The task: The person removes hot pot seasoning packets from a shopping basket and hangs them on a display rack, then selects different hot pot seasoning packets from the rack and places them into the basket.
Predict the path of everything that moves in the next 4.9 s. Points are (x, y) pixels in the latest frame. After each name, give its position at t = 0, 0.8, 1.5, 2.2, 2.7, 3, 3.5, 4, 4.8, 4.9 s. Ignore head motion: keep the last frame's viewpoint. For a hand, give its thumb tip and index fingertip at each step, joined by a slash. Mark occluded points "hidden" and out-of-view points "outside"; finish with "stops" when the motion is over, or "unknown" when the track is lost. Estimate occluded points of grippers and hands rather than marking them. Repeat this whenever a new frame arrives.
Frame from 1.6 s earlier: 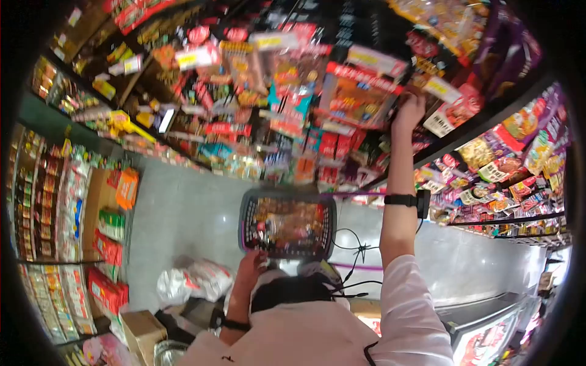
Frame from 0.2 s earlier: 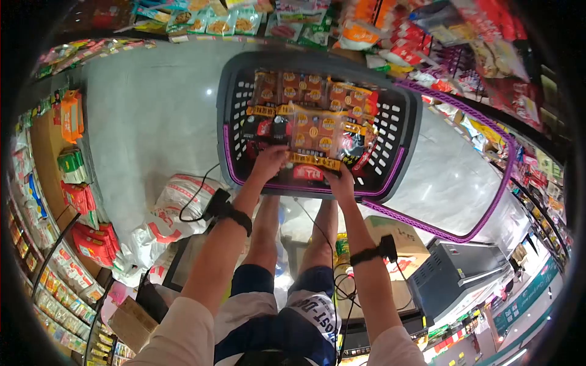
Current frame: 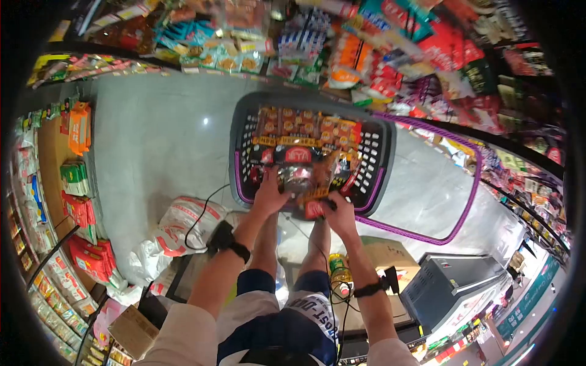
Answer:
black and yellow hot pot seasoning packet: (318, 186) (458, 362) (522, 316) (417, 360) (285, 321) (187, 322) (133, 330) hidden hidden hidden
left hand: (289, 190)/(280, 170) outside/(431, 346) unknown

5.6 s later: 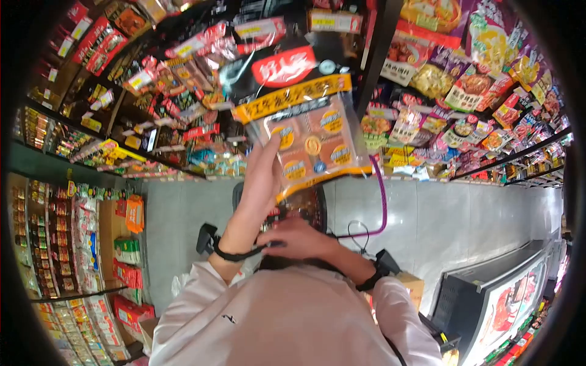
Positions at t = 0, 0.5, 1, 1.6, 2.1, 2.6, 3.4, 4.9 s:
black and yellow hot pot seasoning packet: (299, 114) (314, 99) (297, 34) outside outside outside outside outside
left hand: (273, 135)/(282, 124) (280, 119)/(291, 107) (255, 38)/(275, 38) outside outside outside outside outside
right hand: (270, 252)/(265, 244) (263, 254)/(251, 247) (323, 157)/(312, 153) unknown

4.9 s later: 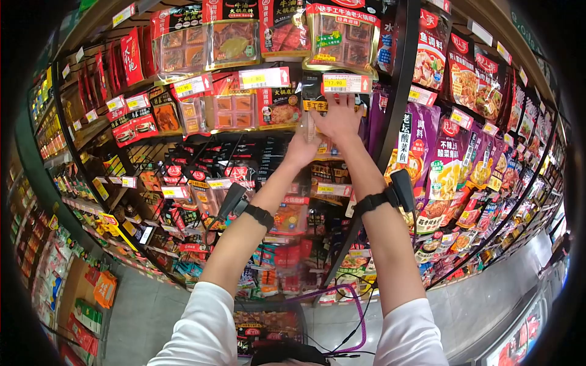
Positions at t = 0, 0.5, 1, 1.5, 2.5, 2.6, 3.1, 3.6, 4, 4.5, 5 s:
black and yellow hot pot seasoning packet: (333, 114) (329, 116) (340, 126) stops
black and yellow hot pot seasoning packet: hidden hidden hidden (276, 324) (273, 324) (272, 324) (273, 322) (268, 327) (229, 329) (221, 332) (211, 355)
black and yellow hot pot seasoning packet: hidden hidden hidden (250, 321) (248, 324) (248, 323) (248, 323) (243, 316) (224, 329) (202, 311) (203, 348)
black and yellow hot pot seasoning packet: hidden hidden hidden (234, 319) (235, 323) (235, 322) (235, 322) (232, 313) (220, 326) (195, 306) (197, 325)
left hand: (320, 136)/(313, 131) (301, 229)/(306, 232) (238, 361)/(239, 364) outside (238, 333)/(237, 335) (237, 332)/(237, 334) (235, 332)/(236, 333) (236, 323)/(235, 324) (224, 333)/(223, 330) (211, 330)/(214, 326) (204, 346)/(207, 343)
right hand: (315, 113)/(331, 91) (309, 115)/(326, 90) (251, 285)/(246, 278) outside (269, 341)/(268, 342) (272, 336)/(270, 338) (276, 332)/(276, 334) (273, 335)/(275, 334) (242, 337)/(232, 330) (223, 332)/(219, 321) (215, 356)/(214, 354)

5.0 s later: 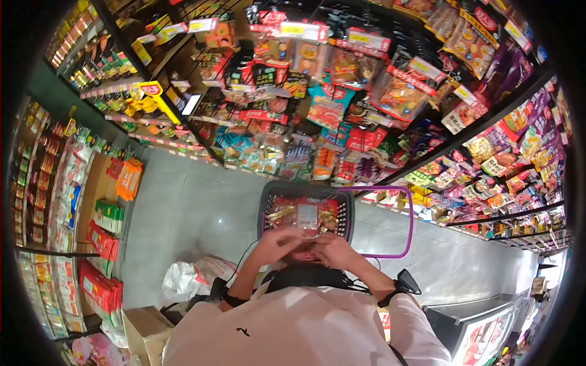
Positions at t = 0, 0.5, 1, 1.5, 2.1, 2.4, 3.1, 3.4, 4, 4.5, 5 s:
black and yellow hot pot seasoning packet: (302, 253) (290, 247) (290, 251) (316, 245) (372, 226) (381, 221) (383, 193) (374, 201) (365, 185) (368, 172) (420, 146)
black and yellow hot pot seasoning packet: (299, 245) (288, 239) (288, 243) (305, 229) (370, 209) (381, 203) (396, 202) (384, 209) (366, 195) (359, 186) (361, 212)
black and yellow hot pot seasoning packet: (298, 213) (287, 233) (285, 238) (298, 221) hidden hidden hidden hidden hidden hidden (348, 184)
left hand: (296, 242)/(299, 236) (207, 257)/(213, 255) (237, 273)/(234, 268) (273, 253)/(289, 203) (355, 213)/(357, 192) (368, 210)/(369, 183) (369, 211)/(373, 197) (361, 212)/(367, 207) (348, 197)/(360, 192) (338, 196)/(345, 188) (334, 195)/(342, 192)
right hand: (313, 255)/(312, 252) (307, 250)/(306, 248) (306, 252)/(306, 250) (351, 246)/(350, 240) (413, 214)/(415, 209) (423, 208)/(423, 204) (428, 147)/(420, 146) (423, 144)/(418, 136) (391, 220)/(405, 206) (408, 197)/(416, 181) (443, 181)/(442, 169)

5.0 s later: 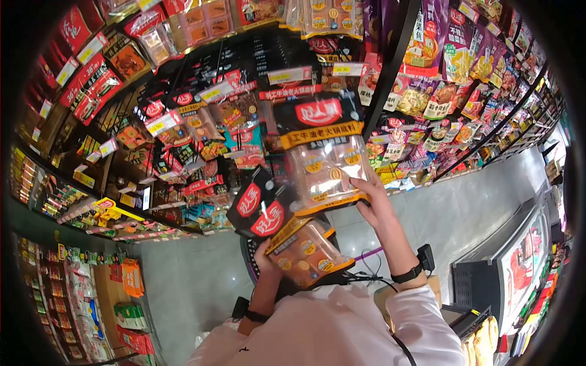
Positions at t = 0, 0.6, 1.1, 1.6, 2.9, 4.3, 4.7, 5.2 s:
black and yellow hot pot seasoning packet: (326, 151) (340, 121) (338, 103) (339, 103) (345, 79) (337, 78) stops
black and yellow hot pot seasoning packet: (298, 242) (276, 247) (279, 245) (287, 242) (285, 245) (264, 208) stops
black and yellow hot pot seasoning packet: (275, 224) (257, 238) (260, 235) (270, 228) (266, 232) (221, 179) (239, 177) (227, 169)
left hand: (266, 240)/(275, 232) (247, 252)/(257, 239) (252, 253)/(261, 239) (259, 250)/(268, 237) (255, 252)/(262, 239) (234, 209)/(239, 199) (230, 193)/(241, 186) (225, 196)/(228, 182)
right hand: (355, 179)/(355, 164) (362, 148)/(354, 140) (360, 134)/(352, 128) (361, 130)/(354, 123) (335, 89)/(340, 84) (313, 232)/(306, 217) (324, 226)/(312, 212) (311, 253)/(306, 219)

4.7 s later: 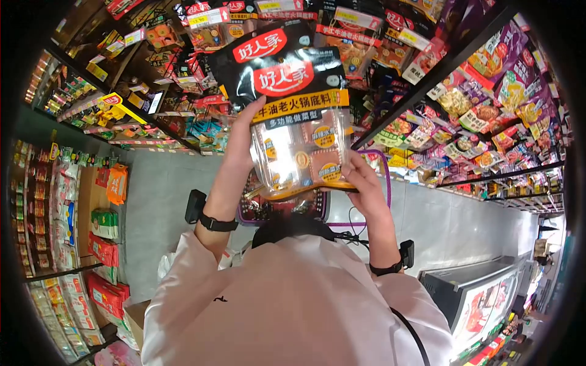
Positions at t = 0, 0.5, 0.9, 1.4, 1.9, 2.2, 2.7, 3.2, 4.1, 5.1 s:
black and yellow hot pot seasoning packet: (295, 125) (295, 122) (304, 158) (375, 101) (386, 66) (384, 62) (382, 53) (393, 49) (396, 41) (397, 49)
black and yellow hot pot seasoning packet: (275, 87) (269, 71) (269, 116) (252, 156) (240, 164) (250, 164) (254, 164) (256, 170) (250, 176) (305, 123)
left hand: (260, 100)/(272, 98) (258, 97)/(263, 86) (271, 140)/(270, 129) (236, 163)/(251, 155) (227, 173)/(240, 166) (235, 174)/(248, 167) (239, 174)/(253, 169) (243, 180)/(253, 176) (237, 188)/(245, 181) (271, 129)/(282, 128)
right hand: (345, 168)/(336, 151) (323, 192)/(329, 154) (317, 165)/(323, 162) (393, 106)/(386, 107) (410, 70)/(402, 77) (406, 67)/(396, 69) (403, 49)/(395, 56) (389, 44)/(405, 43) (383, 33)/(387, 24) (338, 153)/(343, 138)

